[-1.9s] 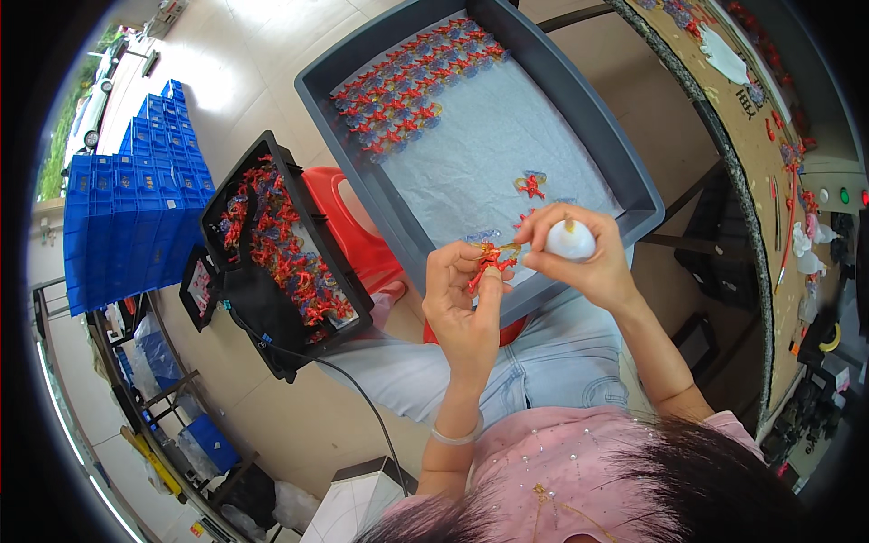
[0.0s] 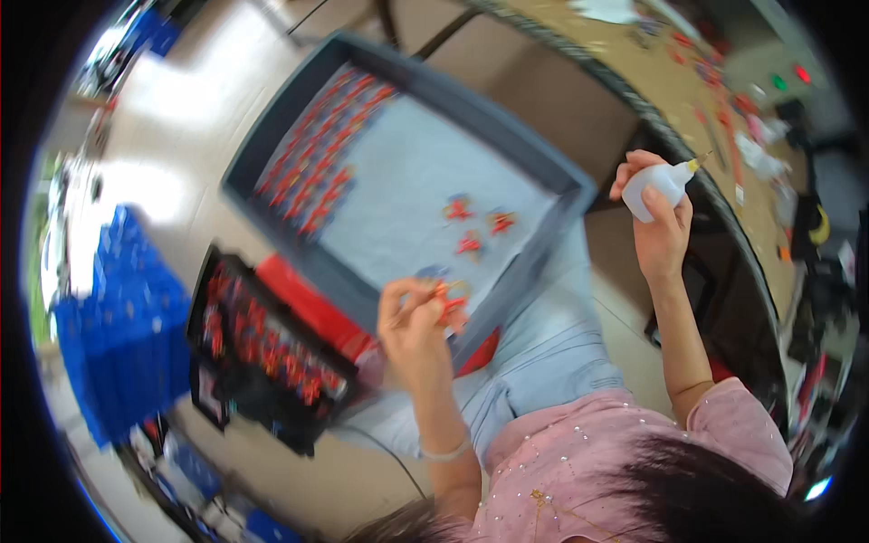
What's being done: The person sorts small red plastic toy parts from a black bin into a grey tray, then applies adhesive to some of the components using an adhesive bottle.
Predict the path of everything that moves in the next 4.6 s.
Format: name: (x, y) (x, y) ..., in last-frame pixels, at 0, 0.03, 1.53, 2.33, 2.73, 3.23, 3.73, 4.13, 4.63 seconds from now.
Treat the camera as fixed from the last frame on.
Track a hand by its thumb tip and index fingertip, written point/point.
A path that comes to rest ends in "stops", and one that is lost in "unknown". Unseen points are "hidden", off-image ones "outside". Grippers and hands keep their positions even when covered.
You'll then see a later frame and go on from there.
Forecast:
white adhesive bottle with yellow nozzle: (656, 189) (680, 188) (763, 206) stops
red plastic toy with blue and yellow parts: (445, 300) (446, 299) (411, 318) (416, 316) (417, 303) (413, 283) (410, 235) (369, 159) (370, 156)
left hand: (435, 295)/(424, 286) (431, 294)/(419, 285) (402, 330)/(394, 318) (397, 327)/(386, 301) (396, 312)/(384, 291) (407, 298)/(379, 275) (389, 292)/(364, 280) (361, 325)/(346, 316) (359, 330)/(343, 323)
right hand: (639, 192)/(627, 166) (671, 185)/(658, 158) (437, 325)/(414, 298) (432, 310)/(400, 296) (423, 296)/(403, 282) (419, 276)/(407, 264) (410, 238)/(395, 220) (375, 163)/(377, 158) (374, 160)/(372, 154)

